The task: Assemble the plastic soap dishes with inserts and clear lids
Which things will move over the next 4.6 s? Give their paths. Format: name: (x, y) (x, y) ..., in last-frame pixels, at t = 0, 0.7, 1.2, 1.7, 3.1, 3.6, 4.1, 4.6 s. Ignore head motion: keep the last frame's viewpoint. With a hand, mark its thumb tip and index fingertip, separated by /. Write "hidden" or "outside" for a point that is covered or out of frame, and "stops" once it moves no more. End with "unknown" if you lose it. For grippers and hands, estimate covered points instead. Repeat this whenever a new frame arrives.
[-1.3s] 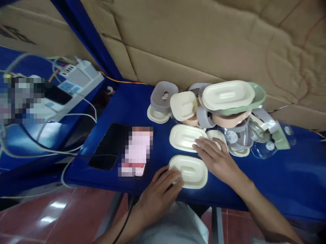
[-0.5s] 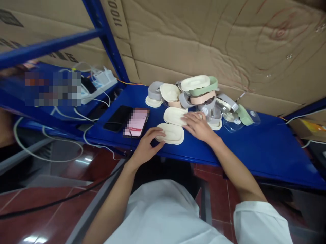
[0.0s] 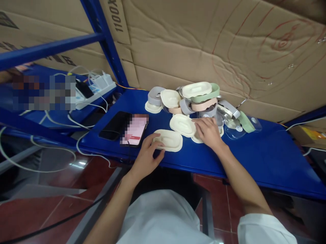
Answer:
cream oval soap dish base: (168, 140) (170, 143) (170, 145) (169, 144) (167, 145) (175, 154) hidden hidden
cream oval soap dish base: (183, 125) (179, 126) (174, 126) stops
pink slotted soap dish insert: (175, 110) (175, 110) (174, 109) (177, 105) (184, 128) (202, 155) (173, 152) (174, 152)
left hand: (162, 149)/(164, 147) (164, 152)/(166, 151) (165, 154)/(166, 153) (165, 154)/(168, 145) (164, 156)/(165, 154) (167, 164)/(173, 155) (164, 163)/(169, 156) (165, 162)/(169, 156)
right hand: (197, 125)/(190, 121) (190, 131)/(184, 130) (171, 112)/(172, 109) (179, 101)/(180, 102) (187, 143)/(184, 131) (208, 173)/(207, 161) (183, 169)/(174, 160) (214, 127)/(218, 121)

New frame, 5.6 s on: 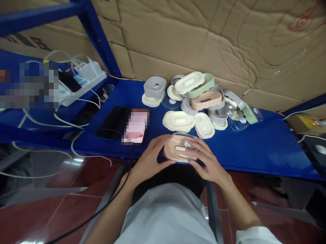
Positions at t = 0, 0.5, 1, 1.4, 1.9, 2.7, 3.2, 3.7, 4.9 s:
pink slotted soap dish insert: (181, 148) (180, 147) (231, 149) (238, 137) stops
pink slotted soap dish insert: (207, 100) (207, 100) (207, 100) (207, 100) (207, 100) (203, 147) (194, 148) (189, 143) (179, 149)
clear lid with sticker: (183, 147) (181, 147) (233, 149) (240, 137) stops
left hand: (174, 160)/(173, 137) (172, 158)/(173, 137) (172, 147)/(177, 135) (172, 143)/(176, 133) (172, 141)/(176, 129) (172, 140)/(169, 121) (171, 141)/(170, 123) (169, 139)/(168, 125) (170, 160)/(176, 150)
right hand: (191, 162)/(185, 152) (185, 162)/(178, 151) (233, 163)/(235, 150) (223, 141)/(221, 128) (185, 132)/(179, 128) (199, 159)/(198, 150) (189, 159)/(185, 153) (187, 154)/(183, 149) (182, 161)/(175, 153)

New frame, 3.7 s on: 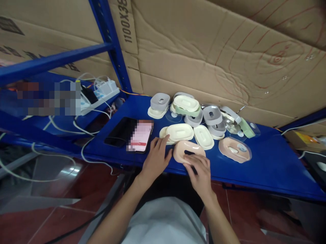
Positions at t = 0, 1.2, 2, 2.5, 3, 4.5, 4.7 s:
pink slotted soap dish insert: (189, 153) (180, 158) (179, 157) (181, 159) (182, 156) (186, 159) (185, 159)
clear lid with sticker: (174, 116) (174, 116) (173, 117) (189, 157) (186, 161) (187, 158) (186, 157)
left hand: (171, 149)/(171, 136) (171, 170)/(176, 159) (172, 168)/(174, 150) (173, 169)/(171, 145) (174, 167)/(182, 151) (175, 170)/(185, 150) (175, 171)/(184, 150)
right hand: (187, 164)/(184, 159) (182, 170)/(176, 162) (176, 118)/(175, 118) (210, 149)/(208, 143) (207, 146)/(204, 144) (191, 173)/(189, 154) (191, 174)/(185, 160)

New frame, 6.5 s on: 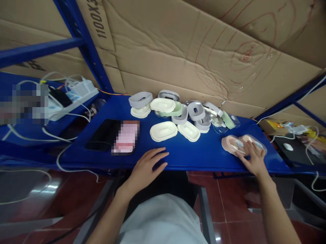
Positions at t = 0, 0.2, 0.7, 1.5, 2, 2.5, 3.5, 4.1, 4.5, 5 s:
cream oval soap dish base: (164, 131) (164, 131) (163, 135) (168, 139) (167, 138) (163, 136) (162, 134) (159, 140) (158, 141) (164, 151)
cream oval soap dish base: (189, 131) (189, 131) (184, 130) (182, 141) (182, 142) (181, 140) (179, 137) stops
gray slotted soap dish insert: (196, 110) (196, 110) (196, 110) (196, 110) (196, 110) (196, 110) (196, 110) (196, 110) (194, 112) (211, 110)
left hand: (165, 163)/(169, 155) (162, 156)/(167, 147) (158, 145)/(159, 143) (160, 150)/(162, 147) (160, 149)/(161, 147) (156, 144)/(157, 141) (156, 145)/(159, 141) (154, 152)/(157, 149) (153, 153)/(155, 149) (155, 162)/(158, 156)
right hand: (239, 153)/(243, 143) (238, 147)/(244, 136) (185, 140)/(183, 137) (197, 128)/(192, 142) (180, 130)/(176, 129) (183, 138)/(183, 129) (193, 103)/(192, 100) (189, 101)/(185, 99) (190, 114)/(192, 103) (209, 111)/(209, 107)

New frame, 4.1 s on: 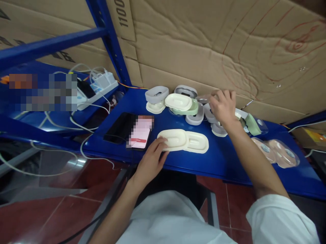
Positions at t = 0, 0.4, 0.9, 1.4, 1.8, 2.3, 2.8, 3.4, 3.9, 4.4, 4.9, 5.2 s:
cream oval soap dish base: (172, 140) (171, 141) (176, 153) (178, 166) hidden hidden hidden hidden hidden hidden hidden hidden
gray slotted soap dish insert: (211, 113) (213, 112) (235, 113) (179, 153) (181, 158) (179, 154) (176, 151) (175, 149) (176, 154) (178, 164) (231, 171) (254, 165)
clear lid with sticker: (204, 100) (203, 99) (202, 98) (202, 98) (202, 98) (202, 98) (202, 103) (206, 109) (178, 151) (179, 159) (231, 167) (253, 162)
left hand: (166, 152)/(169, 149) (165, 152)/(168, 149) (166, 163)/(170, 157) (163, 166)/(170, 154) (172, 167)/(178, 158) (171, 164)/(175, 157) (171, 163)/(173, 156) (171, 162)/(174, 153) (171, 162)/(171, 139) (173, 164)/(174, 142) (180, 153)/(186, 140) (179, 149)/(184, 144)
right hand: (209, 100)/(204, 97) (207, 114)/(211, 102) (233, 114)/(233, 108) (189, 174)/(186, 166) (186, 173)/(184, 163) (207, 131)/(203, 120) (203, 105)/(202, 100) (217, 115)/(213, 108) (188, 168)/(184, 151) (181, 171)/(178, 156) (228, 179)/(231, 167) (245, 167)/(250, 154)

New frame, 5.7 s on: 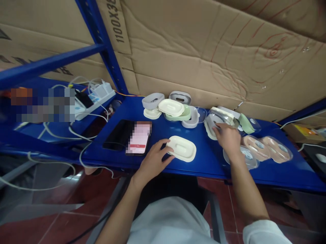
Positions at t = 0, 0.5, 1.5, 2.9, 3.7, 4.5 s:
gray slotted soap dish insert: (246, 158) (246, 158) (246, 158) (246, 158) (246, 158) (238, 155)
gray slotted soap dish insert: (215, 125) (181, 148) (181, 145) (179, 148) stops
clear lid with sticker: (247, 156) (247, 156) (247, 156) (247, 156) (247, 156) (240, 153)
clear lid with sticker: hidden (215, 124) (213, 121) (210, 124) (179, 146) (179, 147)
cream oval soap dish base: (210, 131) (202, 144) stops
left hand: (172, 155)/(173, 153) (173, 157)/(177, 148) (172, 155)/(175, 148) (174, 159)/(172, 154) (176, 160)/(169, 135) (174, 160)/(174, 141)
right hand: (214, 127)/(216, 125) (191, 163)/(184, 156) (217, 124)/(217, 122) (205, 127)/(208, 119) (183, 159)/(176, 139) (235, 163)/(240, 148)

